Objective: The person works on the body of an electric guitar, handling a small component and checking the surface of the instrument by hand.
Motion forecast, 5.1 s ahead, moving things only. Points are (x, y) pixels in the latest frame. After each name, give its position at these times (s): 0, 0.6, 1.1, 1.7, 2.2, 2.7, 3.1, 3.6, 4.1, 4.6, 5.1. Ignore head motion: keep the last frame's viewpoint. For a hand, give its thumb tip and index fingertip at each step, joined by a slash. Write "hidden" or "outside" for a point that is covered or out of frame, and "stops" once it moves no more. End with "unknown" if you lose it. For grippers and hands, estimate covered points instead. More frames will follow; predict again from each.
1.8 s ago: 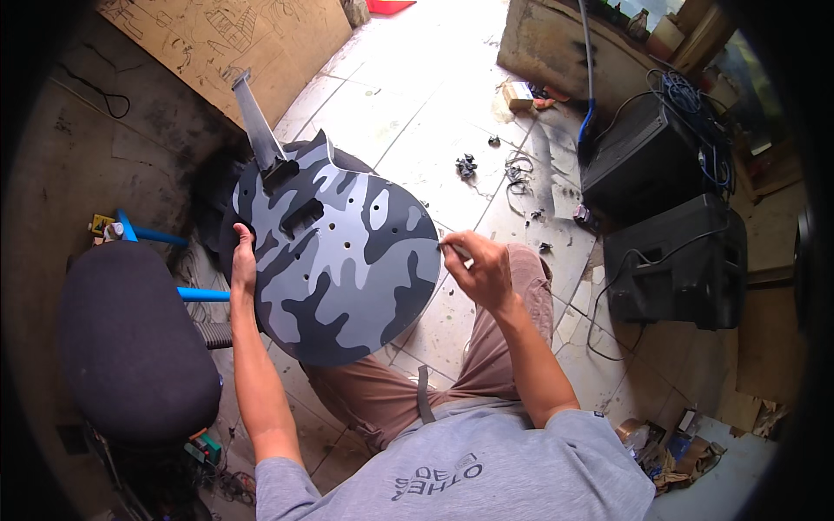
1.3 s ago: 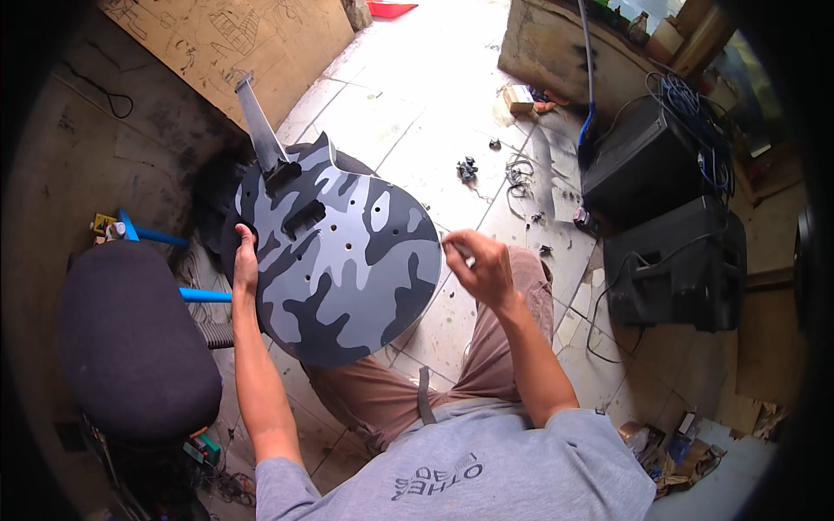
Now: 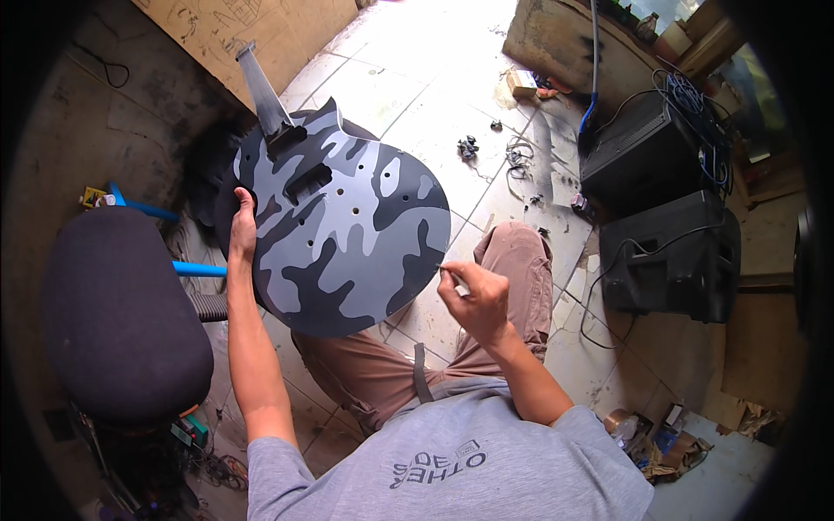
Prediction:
thin metal scraper blade: (450, 272) (455, 258) (453, 278) (442, 287) (450, 273) (460, 249) (459, 254) (462, 265) (415, 320) (431, 311) (437, 293)
right hand: (443, 275)/(446, 270) (449, 262)/(451, 257) (444, 277)/(446, 271) (438, 286)/(439, 280) (445, 275)/(447, 271) (454, 248)/(455, 245) (455, 252)/(453, 248) (456, 263)/(455, 261) (410, 321)/(411, 316) (423, 307)/(424, 304) (431, 290)/(433, 287)

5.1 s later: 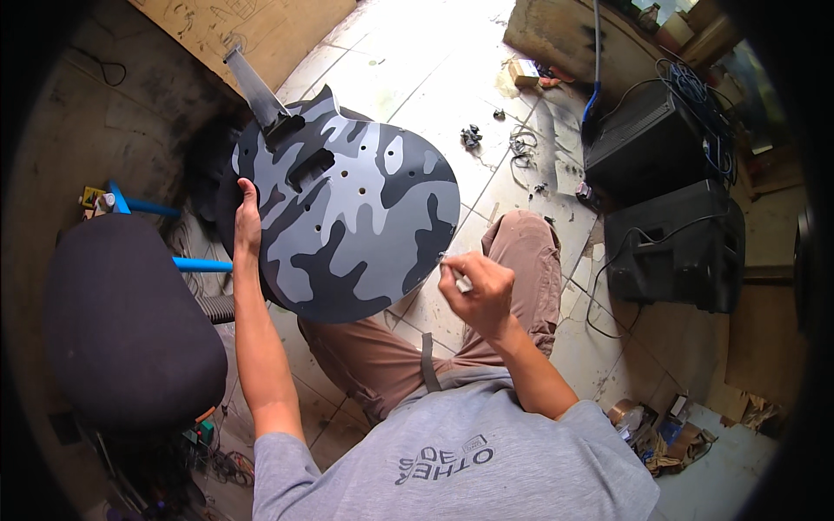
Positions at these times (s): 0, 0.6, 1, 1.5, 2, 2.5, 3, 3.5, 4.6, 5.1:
thin metal scraper blade: (453, 271) (441, 279) (444, 278) (440, 279) (440, 274) (427, 297) (441, 275) (436, 274) (450, 249) (451, 251)
right hand: (446, 268)/(449, 265) (436, 275)/(438, 272) (437, 276)/(440, 272) (437, 273)/(437, 270) (435, 271)/(438, 270) (420, 297)/(426, 296) (433, 272)/(437, 272) (430, 272)/(434, 271) (444, 246)/(448, 248) (438, 251)/(442, 251)

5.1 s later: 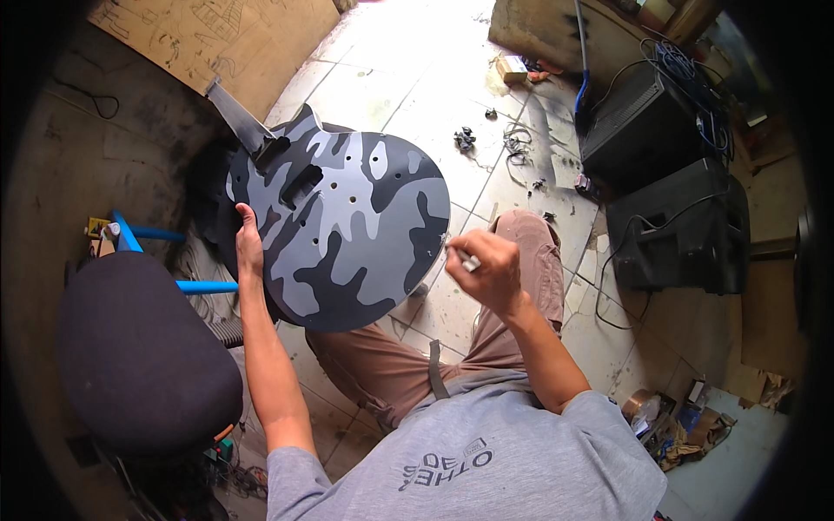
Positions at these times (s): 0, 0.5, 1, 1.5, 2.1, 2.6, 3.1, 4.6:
gray camouflage electric guitar: (332, 215) (332, 216) (331, 217) (334, 213) (337, 204) (337, 204) (337, 204) (354, 206)
thin metal scraper blade: (460, 253) (467, 231) (499, 225) (530, 272) (581, 263) (567, 265) (568, 268) (466, 299)
left hand: (238, 204)/(257, 207) (237, 204)/(264, 206) (235, 206)/(260, 206) (266, 215)/(243, 210) (489, 273)/(497, 239) (386, 206)/(383, 197) (356, 114)/(332, 95) (259, 116)/(258, 141)
right hand: (447, 253)/(450, 253) (458, 230)/(459, 229) (493, 192)/(487, 187) (527, 239)/(524, 224) (584, 230)/(580, 218) (569, 238)/(564, 227) (572, 250)/(567, 240) (469, 277)/(465, 284)

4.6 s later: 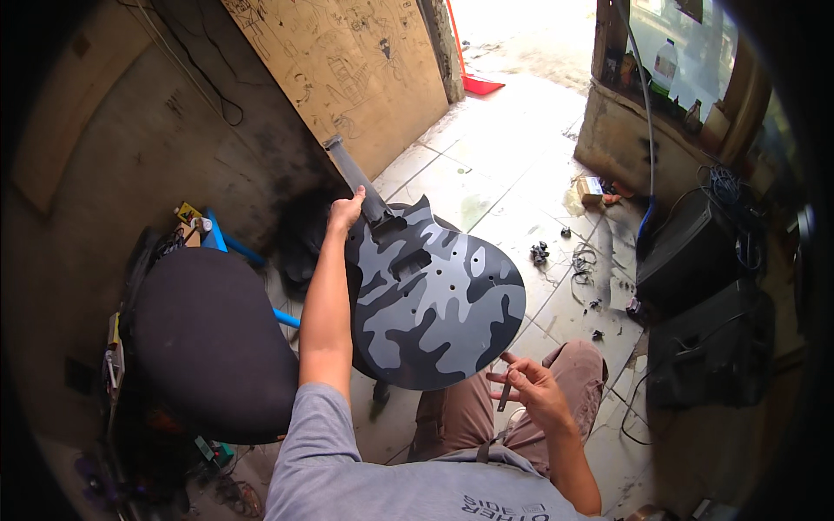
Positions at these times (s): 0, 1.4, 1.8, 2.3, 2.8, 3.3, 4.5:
gray camouflage electric guitar: (427, 292) (531, 357) (540, 348) (506, 338) (501, 339) (499, 340) (493, 342)
thin metal scraper blade: (506, 389) (607, 420) (614, 402) (609, 418) (604, 428) (613, 413) (631, 393)
left hand: (363, 187)/(355, 208) (416, 248)/(409, 251) (411, 248)/(415, 245) (384, 243)/(399, 239) (383, 243)/(398, 241) stops
right hand: (513, 372)/(508, 377) (618, 400)/(616, 402) (627, 383)/(623, 386) (611, 414)/(608, 412) (604, 423)/(604, 423) (612, 409)/(613, 408) (629, 389)/(628, 388)

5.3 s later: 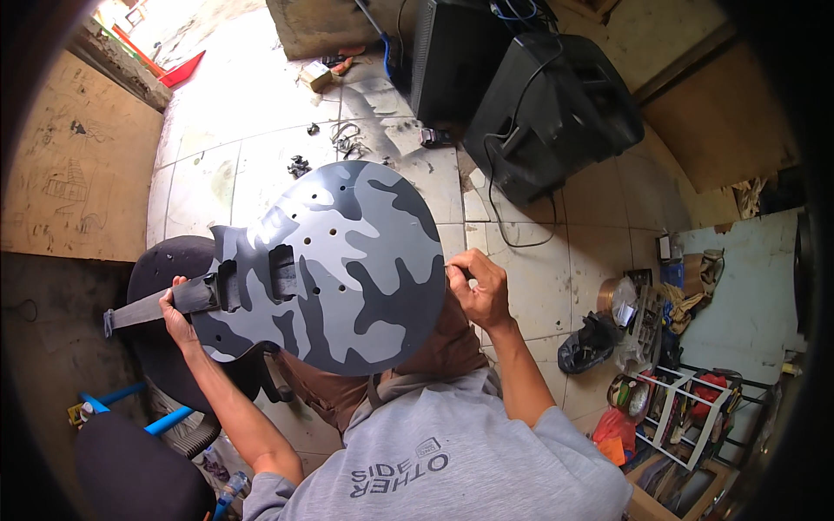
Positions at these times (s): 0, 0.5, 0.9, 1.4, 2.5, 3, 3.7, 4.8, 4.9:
gray camouflage electric guitar: (314, 268) (312, 273) (313, 277) (316, 284) (307, 272) (312, 267) (308, 269) (332, 248) (337, 234)
thin metal scraper blade: (459, 270) (447, 220) (458, 256) (438, 201) (456, 289) (457, 266) (454, 258) hidden hidden
left hand: (166, 291)/(173, 278) (164, 293)/(172, 279) (165, 295)/(172, 282) (167, 298)/(173, 287) (162, 302)/(167, 285) (164, 297)/(170, 283) (162, 299)/(168, 284) (154, 300)/(162, 273) (149, 288)/(156, 261)
right hand: (455, 267)/(453, 266) (440, 218)/(440, 218) (452, 253)/(451, 254) (430, 202)/(429, 201) (451, 289)/(453, 286) (451, 264)/(452, 263) (449, 256)/(450, 255) (441, 188)/(436, 188) (456, 185)/(447, 184)

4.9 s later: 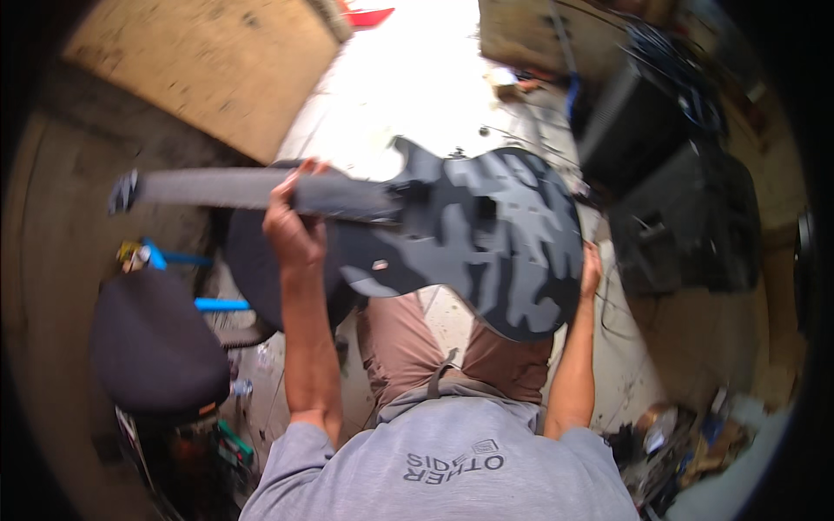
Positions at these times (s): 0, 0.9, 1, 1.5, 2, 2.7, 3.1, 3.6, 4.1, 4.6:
gray camouflage electric guitar: (480, 232) (494, 284) (479, 290) (471, 294) (472, 288) (464, 288) stops
thin metal scraper blade: hidden hidden hidden hidden (550, 204) (577, 316) (575, 312) (583, 284) (582, 261) (568, 230)
left hand: (284, 178)/(302, 160) (337, 420)/(347, 398) (348, 419)/(366, 403) (355, 409)/(377, 406) (417, 339)/(402, 303) (409, 234)/(416, 236) stops
right hand: (585, 244)/(578, 239) (554, 198)/(549, 199) (537, 192)/(536, 194) (523, 194)/(526, 196) (542, 203)/(543, 198) (573, 313)/(573, 310) (572, 310)/(574, 307) (579, 281)/(580, 280) (578, 259)/(579, 257) (564, 233)/(562, 228)

